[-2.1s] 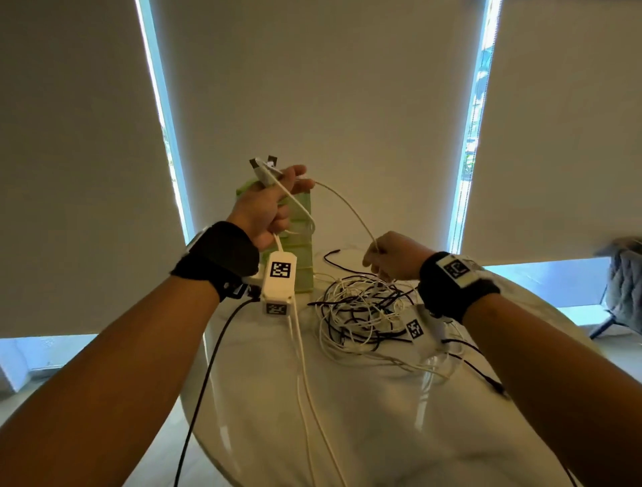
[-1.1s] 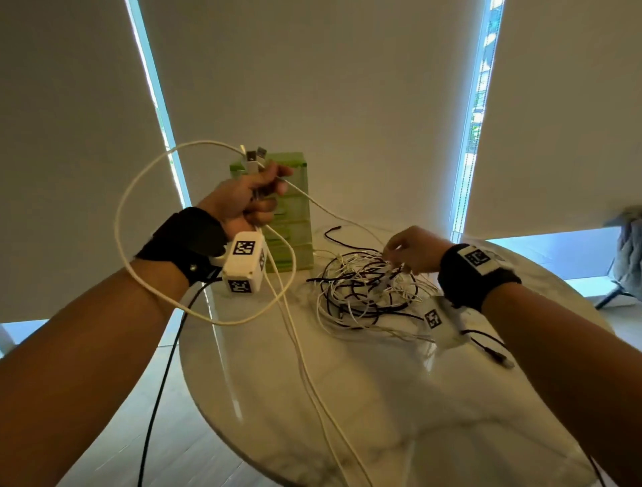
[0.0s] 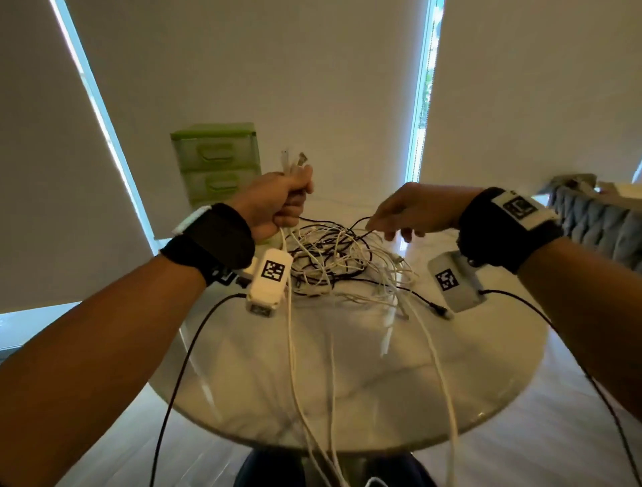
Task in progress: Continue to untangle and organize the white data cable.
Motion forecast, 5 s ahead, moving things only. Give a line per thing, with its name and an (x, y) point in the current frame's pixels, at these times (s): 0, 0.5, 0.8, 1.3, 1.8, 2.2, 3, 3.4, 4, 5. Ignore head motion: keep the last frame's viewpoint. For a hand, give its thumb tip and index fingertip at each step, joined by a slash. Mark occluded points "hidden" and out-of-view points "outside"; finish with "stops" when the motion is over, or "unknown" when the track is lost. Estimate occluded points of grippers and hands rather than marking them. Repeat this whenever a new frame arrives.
bundle of white data cables: (285, 241) (399, 290) (488, 345) (604, 390) (552, 369) (454, 338) (284, 273) (298, 257) (284, 264) (279, 289)
tangle of black and white cables: (336, 256) (336, 256) (336, 256) (336, 256) (336, 256) (336, 256) (336, 256) (319, 247) (326, 243) (316, 247)
left hand: (309, 166)/(307, 189) (425, 161)/(404, 212) (573, 227)/(528, 279) outside (589, 271)/(579, 279) (443, 236)/(465, 271) (264, 198)/(268, 205) (275, 198)/(283, 205) (263, 210)/(270, 216) (252, 219)/(250, 230)
right hand: (373, 229)/(366, 235) (373, 331)/(375, 343) (437, 363)/(447, 384) (591, 396)/(591, 414) (568, 364)/(550, 363) (448, 228)/(424, 225) (321, 288)/(323, 266) (356, 267)/(350, 235) (373, 237)/(368, 246) (331, 273)/(331, 272)

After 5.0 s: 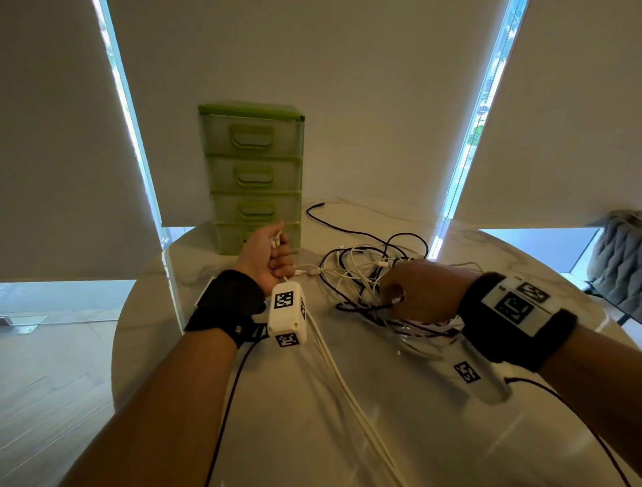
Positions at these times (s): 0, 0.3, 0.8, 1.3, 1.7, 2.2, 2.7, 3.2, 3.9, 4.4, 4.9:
bundle of white data cables: (310, 319) (308, 328) (315, 341) (313, 290) (302, 280) (303, 280) (302, 284) (309, 283) (262, 232) (283, 212) (357, 246)
tangle of black and white cables: (376, 281) (414, 282) (414, 282) (414, 282) (414, 282) (390, 295) (401, 293) (364, 289) (390, 304) (411, 301) (437, 305)
left hand: (286, 225)/(284, 240) (282, 235)/(275, 243) (309, 227)/(311, 235) (292, 204)/(304, 216) (286, 200)/(296, 211) (290, 203)/(300, 212) (298, 213)/(304, 222) (317, 215)/(333, 211) (212, 138)/(227, 135) (296, 119)/(271, 142) (408, 169)/(418, 178)
right hand: (385, 313)/(384, 311) (322, 283)/(319, 269) (327, 247)/(326, 261) (316, 277)/(313, 266) (428, 240)/(426, 244) (436, 265)/(440, 265) (441, 174)/(438, 179) (349, 221)/(337, 212) (393, 239)/(394, 245) (414, 149)/(406, 158) (427, 170)/(415, 151)

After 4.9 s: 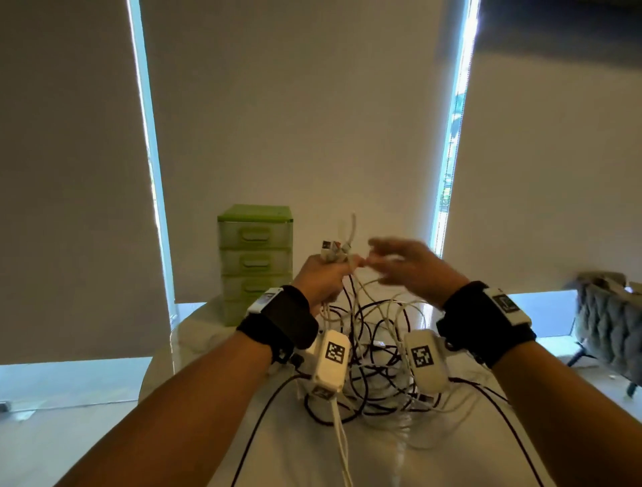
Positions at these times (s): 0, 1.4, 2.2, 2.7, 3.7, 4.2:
bundle of white data cables: (326, 313) (319, 331) (317, 292) (322, 327) (275, 414) (344, 356)
tangle of black and white cables: (373, 351) (357, 354) (381, 347) (379, 352) (377, 368) (377, 368)
left hand: (357, 259)/(364, 264) (336, 260)/(340, 276) (327, 205)/(342, 224) (344, 265)/(350, 281) (297, 273)/(308, 280) (364, 289)/(372, 301)
right hand: (367, 260)/(362, 247) (347, 285)/(344, 287) (353, 286)/(350, 288) (353, 271)/(349, 280) (442, 332)/(421, 323) (352, 263)/(336, 265)

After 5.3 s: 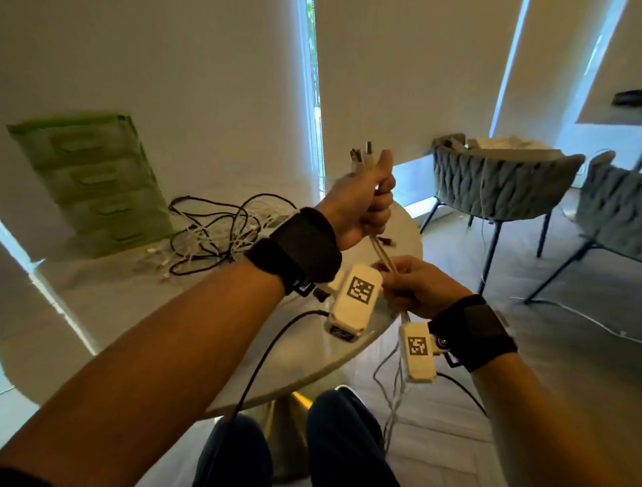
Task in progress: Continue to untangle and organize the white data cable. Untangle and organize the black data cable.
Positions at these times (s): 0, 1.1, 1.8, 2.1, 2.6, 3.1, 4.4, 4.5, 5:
bundle of white data cables: (382, 255) (439, 273) (423, 261) (426, 260) (443, 275) (406, 271) (249, 275) (248, 272) (217, 271)
left hand: (388, 153)/(377, 193) (449, 170)/(439, 203) (418, 133)/(412, 170) (437, 174)/(425, 206) (451, 188)/(450, 223) (404, 206)/(402, 204) (226, 211)/(226, 219) (227, 204)/(221, 217) (179, 191)/(169, 219)
right hand: (367, 275)/(361, 284) (428, 349)/(434, 363) (497, 427)/(485, 407) (425, 337)/(418, 307) (453, 323)/(453, 336) (448, 288)/(430, 288) (187, 192)/(189, 203) (181, 175)/(182, 178) (242, 261)/(243, 245)

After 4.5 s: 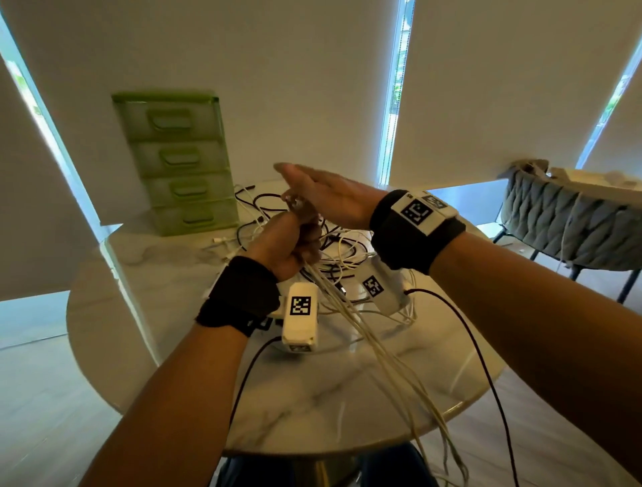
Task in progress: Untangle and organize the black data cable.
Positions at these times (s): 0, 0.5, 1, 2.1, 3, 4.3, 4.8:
bundle of white data cables: (325, 287) (293, 280) (275, 278) (272, 281) (269, 292) (243, 263) (253, 253)
tangle of black and white cables: (337, 253) (337, 253) (312, 240) (345, 221) (318, 234) (329, 233) (329, 233)
left hand: (314, 207)/(309, 222) (268, 186)/(256, 216) (247, 189)/(234, 216) (235, 191)/(221, 213) (220, 201)/(206, 218) (236, 206)/(231, 217) (230, 183)/(244, 195)
right hand: (283, 171)/(275, 172) (319, 273)/(318, 253) (340, 274)/(338, 250) (385, 120)/(376, 124) (313, 211)/(291, 212) (280, 252)/(267, 247) (232, 194)/(240, 214)

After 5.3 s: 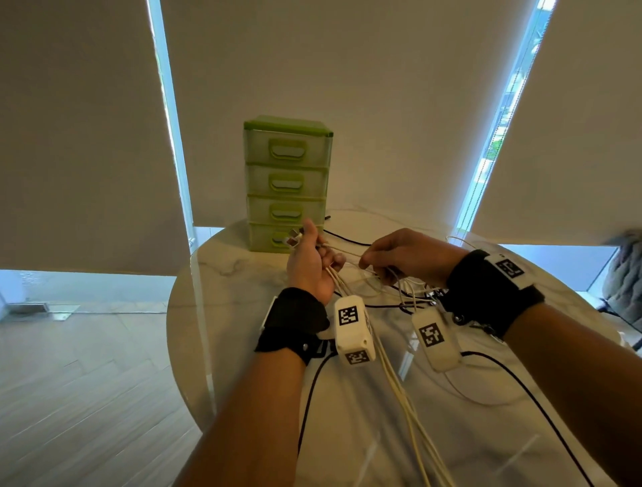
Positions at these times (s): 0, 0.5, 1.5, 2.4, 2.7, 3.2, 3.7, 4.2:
bundle of white data cables: (339, 283) (345, 279) (377, 321) (391, 289) (349, 259) (350, 257) (365, 287) (332, 266)
tangle of black and white cables: (413, 293) (413, 293) (413, 293) (413, 293) (434, 270) (422, 268) (422, 268) (407, 256)
left hand: (308, 219)/(323, 242) (327, 221)/(338, 234) (400, 251)/(412, 264) (410, 218)/(417, 222) (336, 189)/(339, 192) (335, 177)/(343, 180) (400, 222)/(402, 237) (323, 197)/(330, 202)
right hand: (364, 256)/(360, 270) (356, 267)/(361, 282) (433, 216)/(419, 210) (413, 245)/(417, 266) (448, 250)/(448, 257) (397, 231)/(389, 235) (406, 187)/(393, 198) (436, 227)/(433, 234)

